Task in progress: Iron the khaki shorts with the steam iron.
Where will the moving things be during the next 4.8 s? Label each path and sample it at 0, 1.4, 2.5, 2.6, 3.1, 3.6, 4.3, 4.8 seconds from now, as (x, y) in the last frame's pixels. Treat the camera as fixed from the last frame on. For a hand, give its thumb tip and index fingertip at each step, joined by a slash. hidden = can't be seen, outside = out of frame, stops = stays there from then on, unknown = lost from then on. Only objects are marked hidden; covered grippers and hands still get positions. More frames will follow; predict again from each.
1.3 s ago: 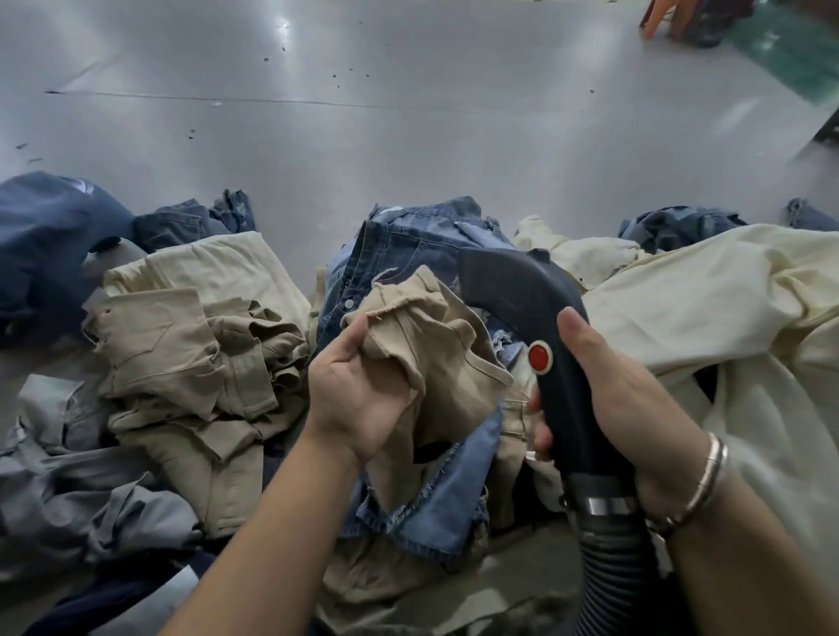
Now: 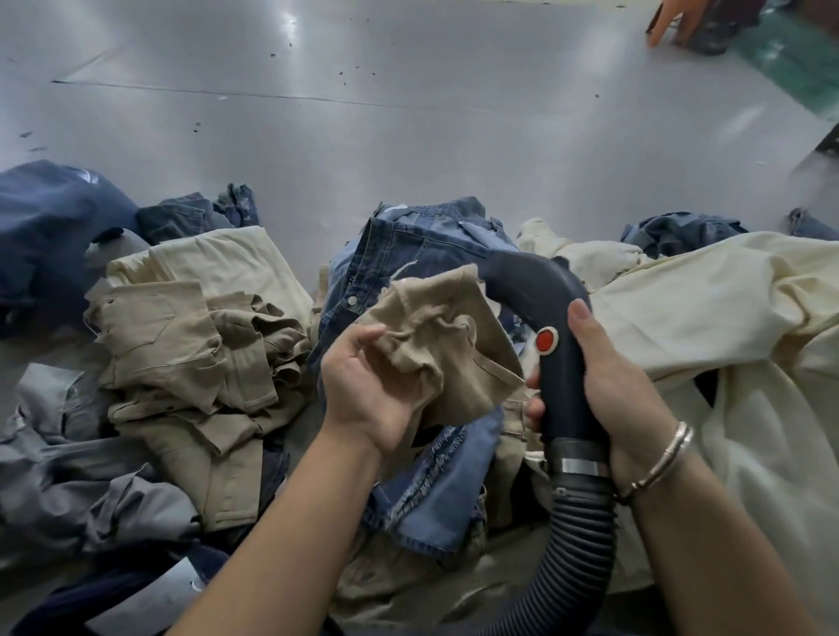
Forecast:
black handheld steam iron with hose: (561, 334) (568, 332) (574, 337) (574, 335) (528, 367) (573, 360) (591, 323) (600, 324)
khaki shorts: (439, 348) (434, 359) (458, 393) (450, 393) (384, 329) (452, 378) (488, 398) (411, 307)
left hand: (389, 322)/(411, 317) (437, 355)/(459, 318) (379, 306)/(463, 332) (398, 316)/(455, 329) (414, 354)/(441, 315) (437, 346)/(461, 308) (410, 317)/(471, 317) (385, 294)/(450, 309)
right hand: (559, 294)/(529, 360) (579, 292)/(542, 357) (573, 307)/(544, 376) (575, 308)/(547, 382) (533, 355)/(515, 421) (558, 329)/(550, 422) (591, 295)/(548, 369) (604, 310)/(559, 397)

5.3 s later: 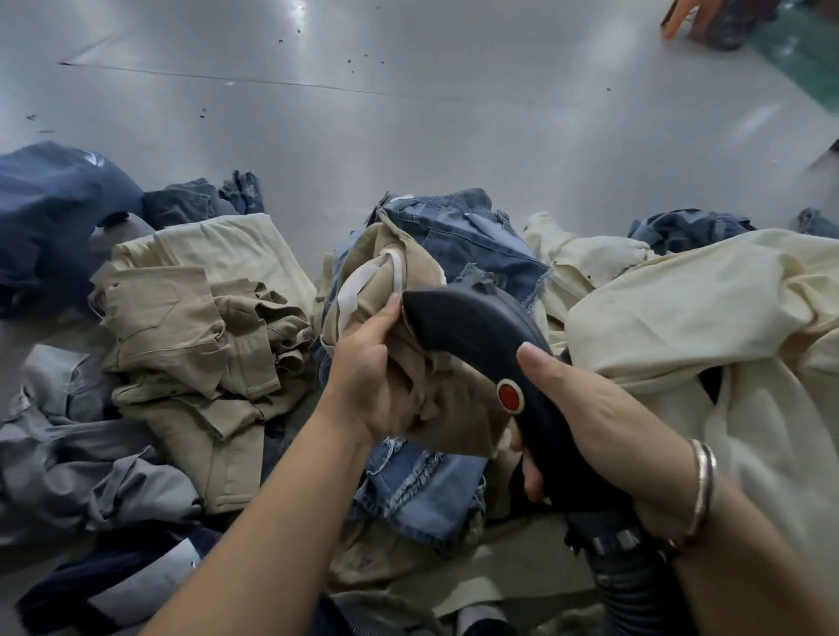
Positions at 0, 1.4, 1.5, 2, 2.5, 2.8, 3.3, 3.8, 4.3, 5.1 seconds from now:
black handheld steam iron with hose: (518, 370) (596, 303) (579, 322) (540, 313) (587, 323) (505, 383) (503, 393) (504, 406) (507, 412) (503, 346)
khaki shorts: (413, 348) (447, 360) (443, 360) (445, 361) (420, 393) (388, 355) (432, 416) (420, 412) (421, 417) (441, 402)
left hand: (397, 299)/(429, 287) (399, 298)/(424, 295) (406, 315)/(423, 304) (441, 346)/(460, 319) (355, 292)/(412, 286) (348, 290)/(414, 279) (377, 298)/(440, 293) (348, 283)/(456, 306) (343, 276)/(470, 311) (383, 277)/(496, 308)
right hand: (517, 353)/(510, 421) (600, 266)/(554, 330) (579, 291)/(542, 364) (531, 274)/(513, 348) (594, 287)/(552, 372) (506, 357)/(496, 429) (508, 374)/(499, 442) (508, 391)/(510, 458) (500, 393)/(510, 454) (493, 312)/(487, 374)

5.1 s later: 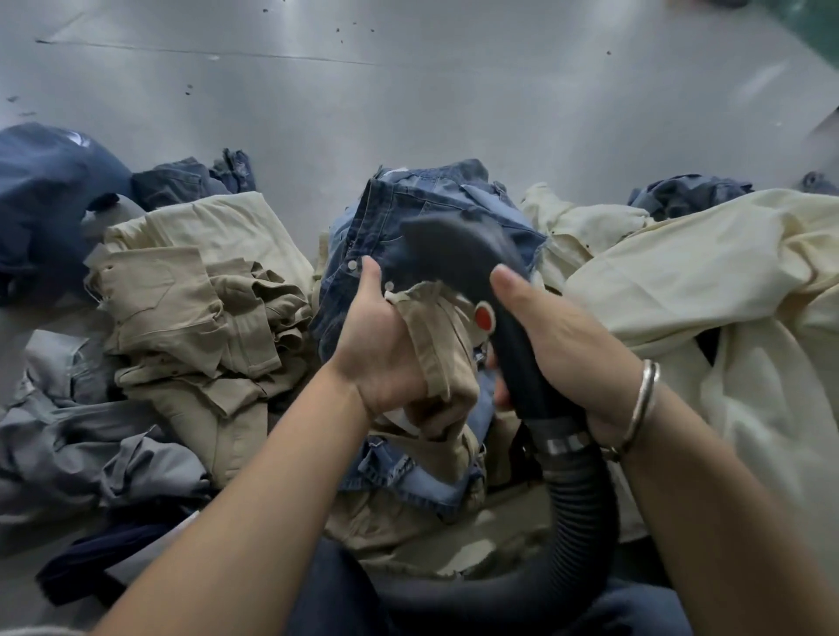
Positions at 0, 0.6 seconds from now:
black handheld steam iron with hose: (498, 304) (514, 359)
khaki shorts: (439, 367) (410, 331)
left hand: (377, 243)/(492, 272) (336, 234)/(457, 256)
right hand: (487, 269)/(482, 335) (497, 321)/(514, 390)

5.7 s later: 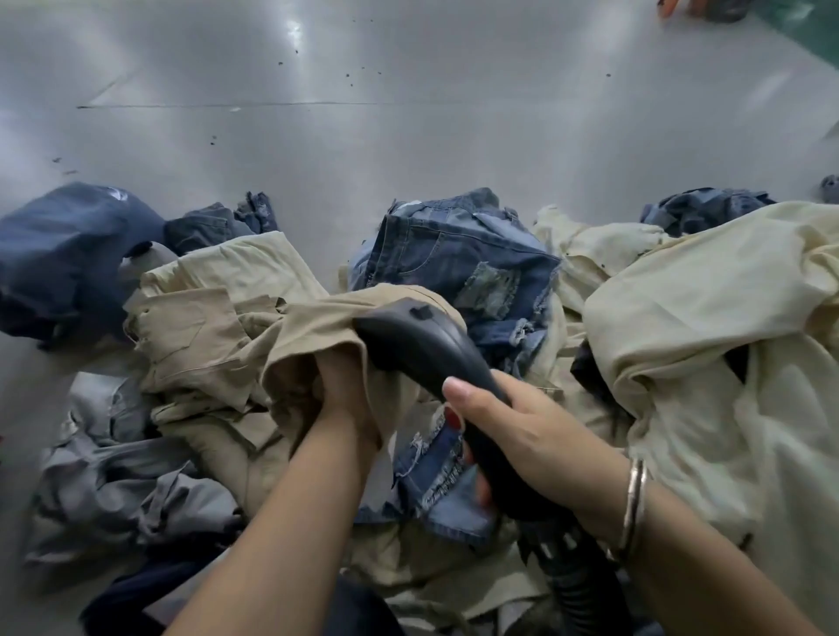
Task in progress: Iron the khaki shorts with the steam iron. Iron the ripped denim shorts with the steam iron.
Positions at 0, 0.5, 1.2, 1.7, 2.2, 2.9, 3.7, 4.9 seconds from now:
black handheld steam iron with hose: (461, 384) (623, 294) (781, 225) (642, 289) (707, 290) (535, 385) (503, 375) (538, 363)
khaki shorts: hidden hidden (632, 218) (809, 262) (798, 270) (617, 321) stops
ripped denim shorts: (452, 288) (452, 288) (452, 288) (452, 288) (452, 288) (452, 288) (381, 319) (372, 332)
right hand: (450, 395)/(454, 413) (617, 270)/(600, 316) (735, 224)/(724, 253) (604, 291)/(612, 300) (670, 303)/(680, 305) (514, 412)/(524, 409) (484, 390)/(492, 418) (518, 380)/(530, 400)

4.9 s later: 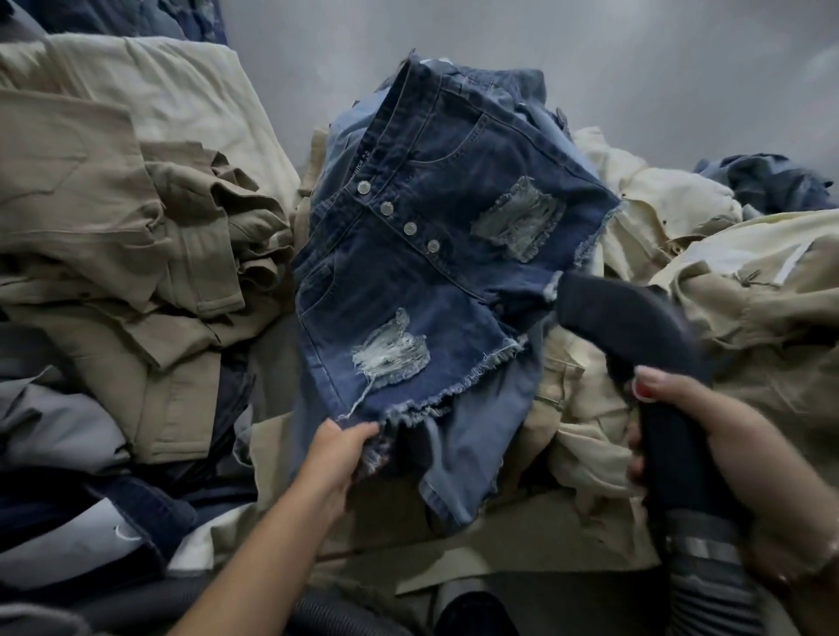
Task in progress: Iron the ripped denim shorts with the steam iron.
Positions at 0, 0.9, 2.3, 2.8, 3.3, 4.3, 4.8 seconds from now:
black handheld steam iron with hose: (662, 367) (613, 381) (672, 349) (651, 342) (586, 375) (660, 329) (541, 405)
ripped denim shorts: (439, 262) (441, 259) (424, 254) (421, 250) (421, 253) (417, 258) (404, 259)
left hand: (373, 430)/(371, 428) (347, 283)/(318, 273) (481, 356)/(493, 350) (472, 362)/(490, 356) (453, 371)/(470, 367) (409, 379)/(438, 370) (435, 363)/(435, 377)
right hand: (631, 390)/(617, 413) (573, 395)/(585, 421) (628, 343)/(634, 372) (608, 338)/(620, 366) (553, 378)/(573, 394) (621, 324)/(638, 350) (511, 436)/(533, 428)

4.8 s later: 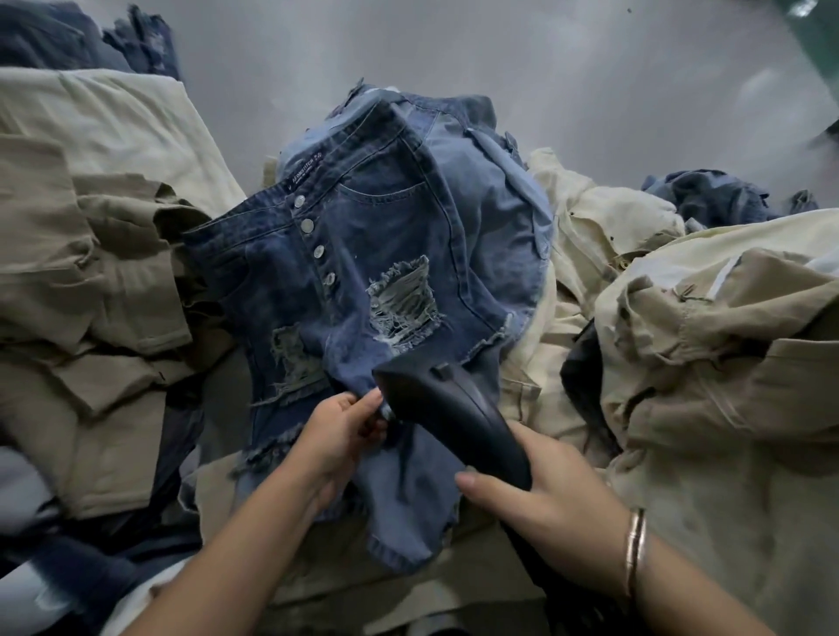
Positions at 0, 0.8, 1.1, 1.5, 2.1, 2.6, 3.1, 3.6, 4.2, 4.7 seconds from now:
black handheld steam iron with hose: (478, 435) (722, 349) (472, 433) (500, 420) (607, 396) (675, 383) (616, 390) (601, 386) (495, 381) (444, 410)
ripped denim shorts: (341, 288) (337, 280) (339, 287) (337, 285) (339, 260) (367, 277) (366, 306) (363, 307) (355, 316) (355, 312)
left hand: (384, 392)/(382, 407) (364, 379)/(354, 393) (380, 374)/(371, 383) (386, 367)/(377, 375) (400, 347)/(384, 326) (459, 313)/(462, 316) (450, 421)/(409, 364) (358, 357)/(362, 348) (362, 375)/(376, 355) (339, 384)/(358, 368)
right hand: (447, 471)/(473, 459) (680, 347)/(663, 355) (445, 481)/(473, 456) (474, 487)/(484, 462) (569, 412)/(578, 433) (645, 416)/(628, 425) (554, 419)/(581, 436) (549, 422)/(574, 445) (468, 396)/(489, 414) (412, 441)/(447, 437)

